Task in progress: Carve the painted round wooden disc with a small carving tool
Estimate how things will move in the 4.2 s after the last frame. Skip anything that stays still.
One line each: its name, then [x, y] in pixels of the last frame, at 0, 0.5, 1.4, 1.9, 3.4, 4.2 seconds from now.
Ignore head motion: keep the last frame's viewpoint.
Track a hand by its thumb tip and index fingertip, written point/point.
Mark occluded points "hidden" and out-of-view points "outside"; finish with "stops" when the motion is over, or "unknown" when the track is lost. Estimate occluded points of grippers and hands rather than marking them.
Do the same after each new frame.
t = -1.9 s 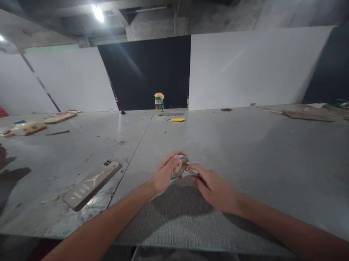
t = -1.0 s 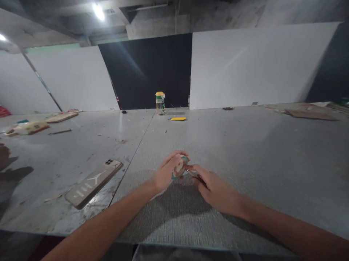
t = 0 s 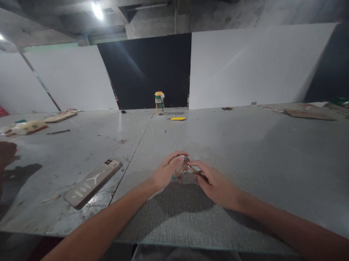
small wooden-handled carving tool: [197, 172] [194, 174] [196, 168] [194, 175] [192, 178] [193, 178]
right hand: [194, 175]/[184, 167] [194, 177]/[183, 171] [194, 173]/[185, 164] [194, 179]/[184, 173] [194, 184]/[184, 179] [195, 183]/[182, 175]

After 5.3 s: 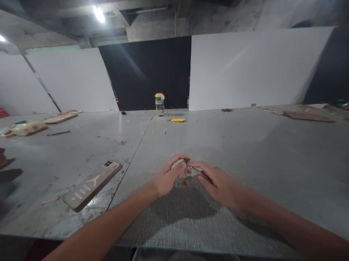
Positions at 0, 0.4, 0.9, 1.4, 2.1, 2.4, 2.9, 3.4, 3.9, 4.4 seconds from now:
round wooden disc with teal painted ring: [180, 173] [181, 174] [179, 171] [180, 174] [179, 171] [172, 162] [159, 150] [174, 162] [176, 163] [179, 163]
small wooden-handled carving tool: [200, 173] [197, 178] [197, 176] [196, 179] [198, 173] [206, 162] [215, 148] [195, 171] stops
left hand: [187, 162]/[190, 162] [185, 163]/[189, 164] [184, 159]/[188, 162] [188, 163]/[192, 166] [186, 160]/[190, 162] [177, 152]/[180, 150] [161, 142]/[164, 137] [174, 151]/[182, 151] [184, 164]/[184, 152] [188, 169]/[186, 153]
right hand: [198, 177]/[187, 167] [196, 181]/[184, 177] [197, 182]/[184, 171] [198, 183]/[185, 175] [197, 180]/[185, 168] [201, 167]/[195, 154] [213, 156]/[209, 143] [195, 176]/[185, 164] [193, 179]/[187, 171] [193, 176]/[187, 170]

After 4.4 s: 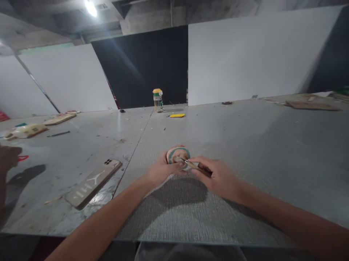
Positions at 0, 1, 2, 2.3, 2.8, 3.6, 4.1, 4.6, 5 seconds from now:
small wooden-handled carving tool: [196, 167] [196, 166] [193, 171] [193, 169] [195, 165] [198, 158] [197, 157] [196, 161] [195, 160]
left hand: [187, 164]/[186, 148] [189, 166]/[188, 150] [186, 171]/[190, 150] [189, 169]/[189, 148] [185, 166]/[182, 143] [188, 163]/[187, 158] [186, 162]/[182, 143] [186, 167]/[184, 147] [187, 162]/[182, 148]
right hand: [193, 170]/[186, 165] [193, 169]/[187, 167] [192, 170]/[191, 175] [191, 169]/[189, 173] [193, 168]/[187, 165] [199, 161]/[195, 159] stops

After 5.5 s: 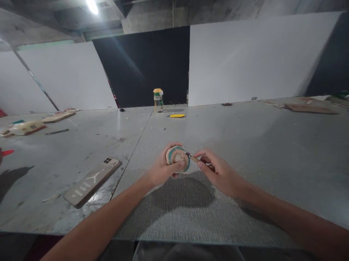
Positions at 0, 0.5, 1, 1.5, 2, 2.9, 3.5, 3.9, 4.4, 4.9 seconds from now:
small wooden-handled carving tool: [196, 160] [196, 161] [195, 162] [195, 158] [194, 164] [193, 168] stops
left hand: [187, 162]/[182, 147] [187, 162]/[183, 148] [187, 164]/[184, 148] [181, 154]/[183, 145] [175, 158]/[187, 149] [172, 145]/[183, 152] [173, 147]/[184, 153] stops
right hand: [198, 162]/[194, 161] [198, 163]/[194, 162] [198, 164]/[194, 163] [198, 162]/[194, 160] [195, 165]/[190, 165] [195, 170]/[187, 168] [196, 170]/[187, 169] [195, 171]/[187, 169] [194, 172]/[187, 172] [195, 173]/[188, 173]

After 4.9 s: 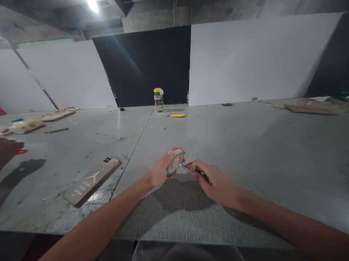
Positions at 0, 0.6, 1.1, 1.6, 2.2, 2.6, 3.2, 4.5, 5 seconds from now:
right hand: [195, 174]/[188, 174] [194, 173]/[187, 172] [194, 169]/[187, 167] [194, 169]/[187, 167] [195, 172]/[186, 172] [195, 173]/[186, 173] [192, 170]/[184, 167] [193, 170]/[185, 169] [193, 170]/[186, 170]

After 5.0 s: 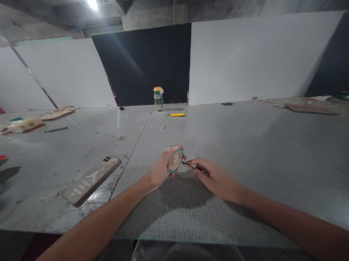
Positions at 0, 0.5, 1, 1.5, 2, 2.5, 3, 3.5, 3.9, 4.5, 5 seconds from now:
right hand: [193, 169]/[186, 170] [193, 170]/[186, 171] [192, 166]/[185, 165] [194, 166]/[186, 164] [193, 168]/[186, 168] [192, 168]/[185, 167] [194, 166]/[187, 162] [195, 167]/[187, 163] [196, 168]/[186, 166] stops

